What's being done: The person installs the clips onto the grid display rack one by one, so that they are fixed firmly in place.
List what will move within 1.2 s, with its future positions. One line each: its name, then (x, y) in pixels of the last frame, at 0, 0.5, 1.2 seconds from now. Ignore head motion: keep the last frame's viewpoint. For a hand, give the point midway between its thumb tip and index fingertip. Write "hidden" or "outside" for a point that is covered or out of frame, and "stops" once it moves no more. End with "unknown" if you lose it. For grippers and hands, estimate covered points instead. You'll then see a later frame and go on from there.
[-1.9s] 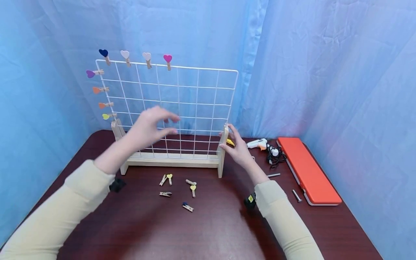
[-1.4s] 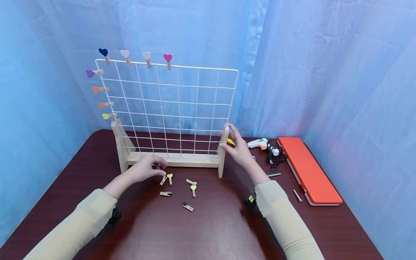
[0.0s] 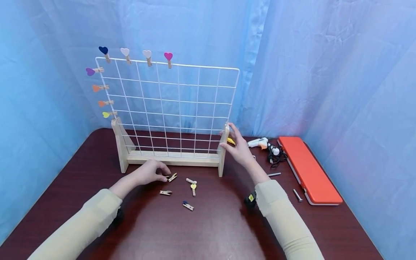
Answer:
yellow heart wooden clip: (166, 177) (164, 177) (175, 126)
left hand: (173, 176) (171, 177) (183, 121)

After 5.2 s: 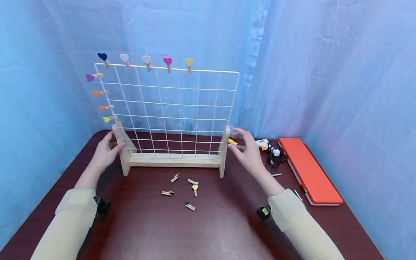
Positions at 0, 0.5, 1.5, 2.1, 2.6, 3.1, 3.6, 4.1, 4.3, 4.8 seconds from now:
yellow heart wooden clip: (195, 189) (195, 189) (195, 188) (199, 169) (219, 102) (215, 63) (212, 67) stops
right hand: (233, 138) (205, 176) (197, 187) (203, 167) (221, 96) (218, 54) (214, 60) (214, 83) (202, 122) (189, 194)

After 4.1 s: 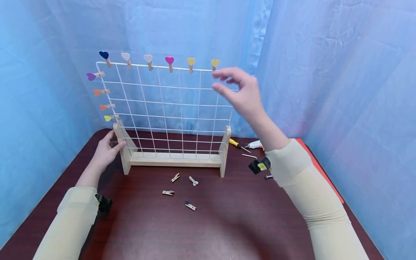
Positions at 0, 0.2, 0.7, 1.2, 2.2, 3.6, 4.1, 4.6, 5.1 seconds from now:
navy heart wooden clip: (190, 206) (190, 206) (190, 206) (190, 205) (218, 121) (232, 68) stops
right hand: (217, 82) (203, 122) (190, 194) (189, 203) (220, 122) (233, 61) (221, 98) (196, 167) (196, 184)

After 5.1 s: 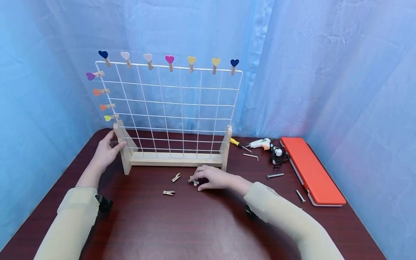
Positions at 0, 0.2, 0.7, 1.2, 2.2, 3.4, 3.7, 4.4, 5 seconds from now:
pale pink heart wooden clip: (194, 181) (195, 183) (198, 182) (208, 164) (249, 88) (244, 86) stops
right hand: (197, 185) (197, 185) (201, 182) (213, 162) (255, 89) (234, 114) (202, 148) (181, 175) (180, 182)

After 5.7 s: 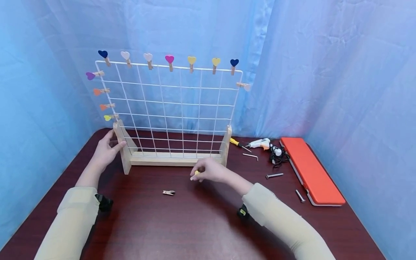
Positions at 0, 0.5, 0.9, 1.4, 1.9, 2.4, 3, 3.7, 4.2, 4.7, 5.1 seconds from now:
yellow heart wooden clip: (195, 175) (215, 156) (240, 122) (241, 103) stops
dark heart wooden clip: (169, 193) (169, 193) (169, 193) (169, 193) (169, 193) (169, 193) (169, 193) (168, 192) (171, 192) (193, 180) (218, 160)
right hand: (195, 177) (219, 156) (246, 121) (248, 103) (245, 102) (237, 117) (187, 165) (174, 191) (177, 190) (197, 178) (222, 159)

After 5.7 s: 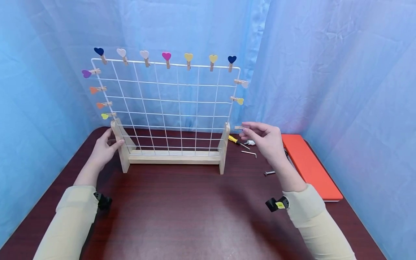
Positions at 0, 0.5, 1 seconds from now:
dark heart wooden clip: (240, 128) (239, 118) (236, 115)
right hand: (246, 127) (246, 118) (241, 115)

